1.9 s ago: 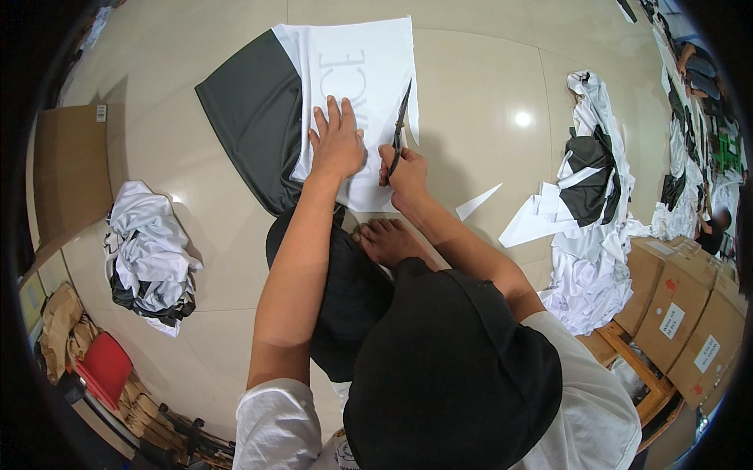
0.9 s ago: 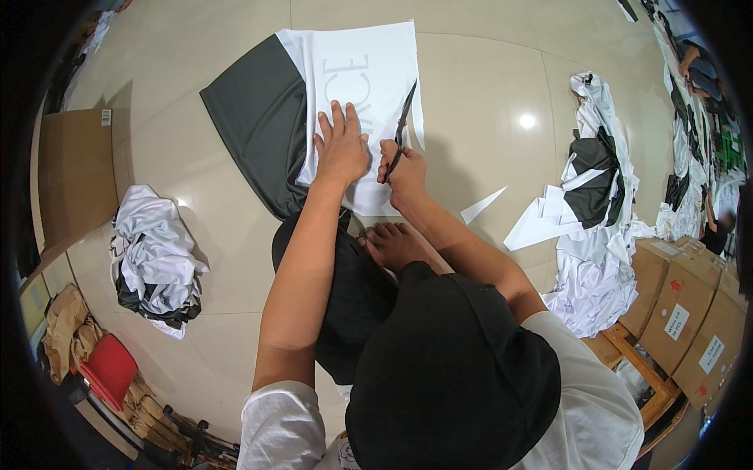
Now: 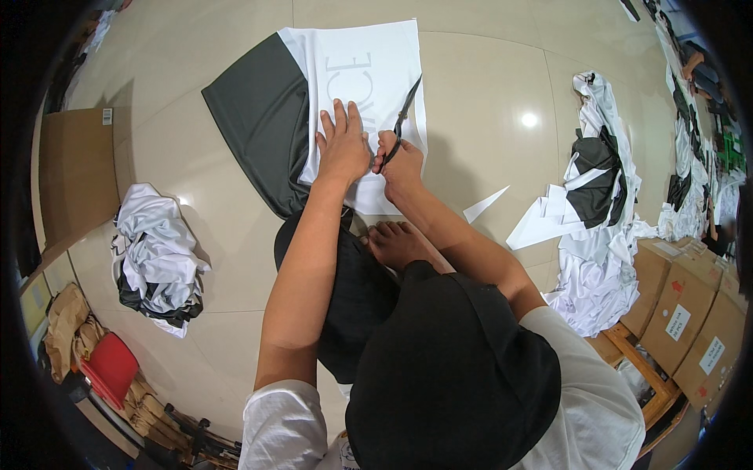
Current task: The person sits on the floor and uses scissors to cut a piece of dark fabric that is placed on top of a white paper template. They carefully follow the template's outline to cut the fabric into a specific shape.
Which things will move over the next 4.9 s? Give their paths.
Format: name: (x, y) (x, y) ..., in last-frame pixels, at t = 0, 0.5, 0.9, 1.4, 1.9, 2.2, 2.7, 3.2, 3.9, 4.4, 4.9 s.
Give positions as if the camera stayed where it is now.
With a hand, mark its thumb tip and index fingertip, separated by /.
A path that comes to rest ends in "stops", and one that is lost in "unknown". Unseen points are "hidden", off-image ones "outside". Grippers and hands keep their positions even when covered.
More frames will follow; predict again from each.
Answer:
black scissors: (399, 126) (397, 125) (398, 123) (403, 125) (470, 185) (517, 222) (453, 182) (448, 164) stops
white and dark fabric panel with lettering: (314, 119) (314, 119) (314, 119) (314, 119) (323, 122) (329, 129) stops
curved white fabric scrap: hidden hidden hidden hidden (455, 147) (523, 160) stops
right hand: (381, 134)/(383, 145) (378, 132)/(380, 143) (380, 131)/(381, 143) (387, 134)/(389, 146) (456, 197)/(459, 209) (501, 228)/(500, 240) (448, 201)/(454, 213) (444, 185)/(448, 196) (440, 180)/(444, 190) stops

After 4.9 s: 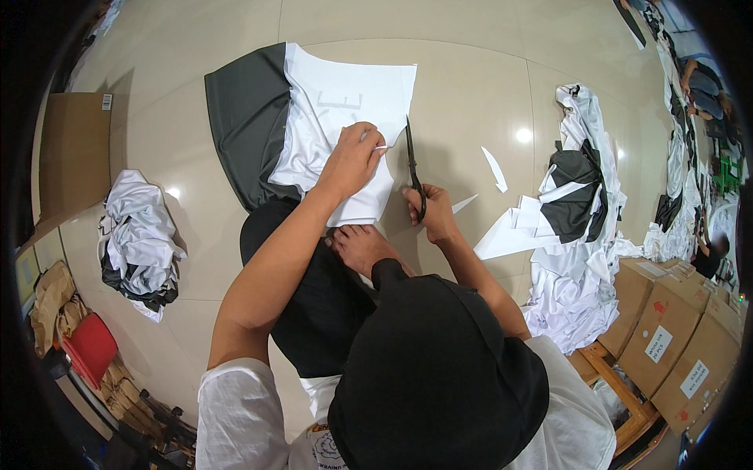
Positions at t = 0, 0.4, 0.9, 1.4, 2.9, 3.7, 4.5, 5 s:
black scissors: (413, 169) (413, 162) (412, 156) (413, 160) (412, 143) stops
right hand: (405, 190)/(411, 200) (408, 181)/(412, 193) (406, 176)/(410, 188) (406, 179)/(411, 191) (404, 160)/(412, 174) (404, 160)/(412, 173) (403, 154)/(409, 166) (402, 158)/(409, 166)

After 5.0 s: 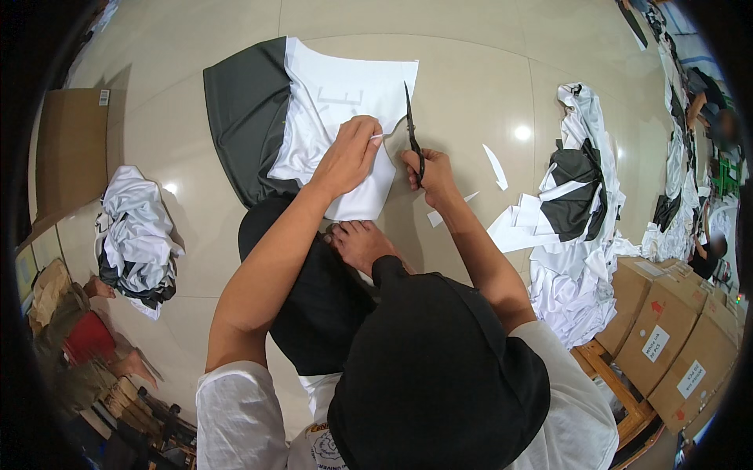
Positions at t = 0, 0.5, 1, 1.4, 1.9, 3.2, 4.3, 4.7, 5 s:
black scissors: (412, 134) (412, 126) (411, 122) (411, 126) (411, 113) (411, 107) (425, 73) (409, 99) (475, 174)
white and dark fabric panel with lettering: (301, 125) (301, 124) (301, 124) (300, 124) (301, 125) (301, 125) (288, 123) (279, 113) (296, 97)
straight white fabric strip: hidden hidden hidden hidden hidden (412, 82) (411, 87) (426, 114) (479, 193)
right hand: (403, 154)/(409, 163) (405, 143)/(411, 158) (402, 140)/(408, 153) (402, 145)/(408, 156) (403, 131)/(407, 144) (404, 125)/(413, 139) (415, 97)/(431, 106) (415, 116)/(435, 99) (461, 186)/(483, 176)

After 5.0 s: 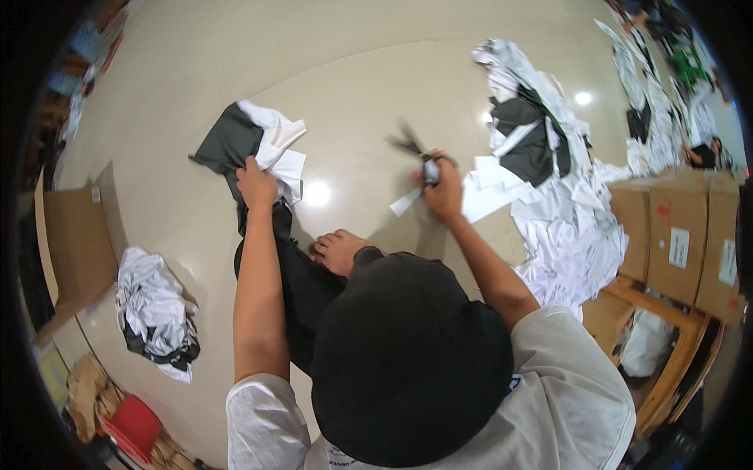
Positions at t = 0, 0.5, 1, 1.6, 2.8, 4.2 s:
black scissors: (422, 156) (497, 270) (518, 277) (514, 278) (513, 279) hidden
white and dark fabric panel with lettering: (252, 150) (290, 157) (444, 104) (438, 89) (557, 89) (557, 89)
white fabric with two dark sleeve shapes: (515, 159) (515, 159) (515, 159) (515, 159) (515, 159) (273, 131)
straight white fabric strip: (432, 172) (481, 285) (504, 284) (504, 284) (504, 284) hidden
left hand: (266, 170)/(250, 158) (295, 147)/(293, 141) (469, 96)/(463, 83) (507, 64)/(498, 52) (455, 186)/(454, 174) (237, 191)/(220, 199)
right hand: (415, 172)/(431, 155) (490, 277)/(505, 268) (509, 292)/(523, 289) (504, 296)/(519, 289) (503, 297)/(518, 291) (505, 280)/(517, 273)

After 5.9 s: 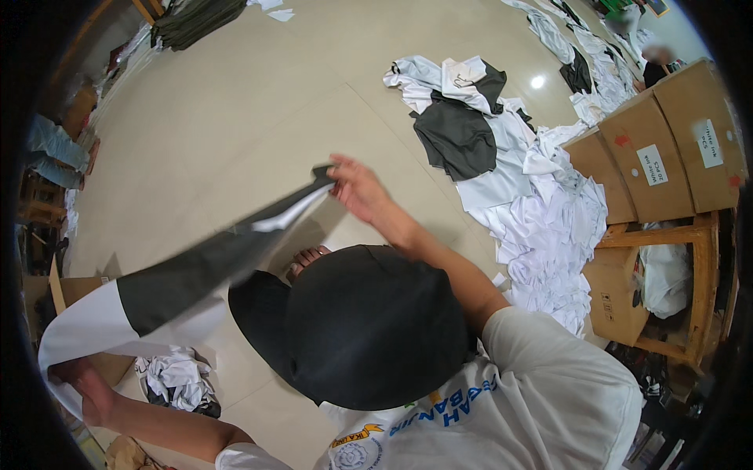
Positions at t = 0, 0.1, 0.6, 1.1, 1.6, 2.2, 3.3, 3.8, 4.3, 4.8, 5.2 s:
white fabric with two dark sleeve shapes: (182, 276) (201, 232) (288, 207) (277, 200) (270, 216) (271, 214) (346, 130) (296, 157) (323, 153) (290, 159) (186, 107)
right hand: (331, 170)/(329, 158) (357, 137)/(356, 120) (387, 188)/(411, 175) (387, 177)/(398, 165) (381, 184)/(376, 182) (369, 166)/(362, 176) (402, 57)/(344, 43) (305, 105)/(301, 123) (558, 122)/(532, 63) (372, 27)/(362, 31) outside

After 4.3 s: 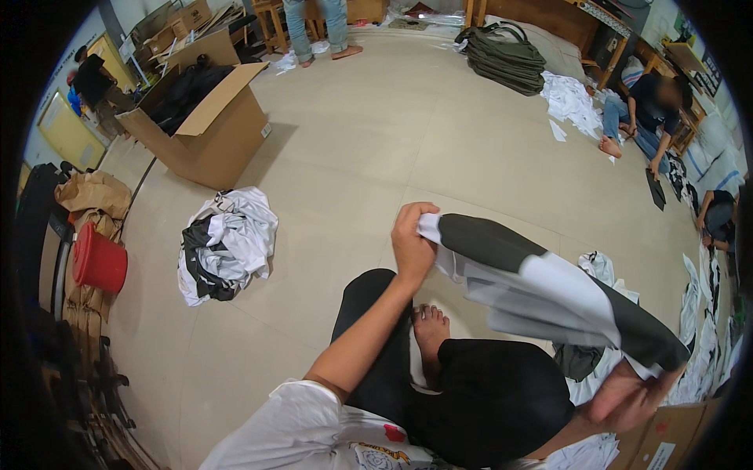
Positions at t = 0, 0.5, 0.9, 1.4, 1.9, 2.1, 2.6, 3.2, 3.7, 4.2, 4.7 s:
black scissors: hidden hidden hidden hidden hidden hidden hidden (499, 421) (489, 437) (484, 440) (488, 418)
white fabric with two dark sleeve shapes: (547, 288) (487, 245) (480, 138) (471, 202) (443, 228) (442, 232) (442, 245) (451, 254) (451, 254) (455, 249) (443, 247)
left hand: (432, 224)/(434, 210) (364, 160)/(368, 157) (326, 89)/(350, 61) (354, 196)/(371, 182) (338, 254)/(349, 238) (332, 265)/(341, 248) (320, 279)/(326, 261) (315, 287)/(318, 269) (319, 256)/(321, 247) (440, 300)/(439, 302) (426, 303)/(426, 306)
right hand: (657, 383)/(673, 347) (611, 221)/(602, 216) (643, 210)/(636, 203) (561, 260)/(554, 261) (545, 293)/(546, 296) (543, 303)/(550, 302) (539, 331)/(547, 328) (486, 430)/(496, 428) (479, 450)/(492, 445) (468, 455)/(483, 453) (472, 425)/(473, 433)

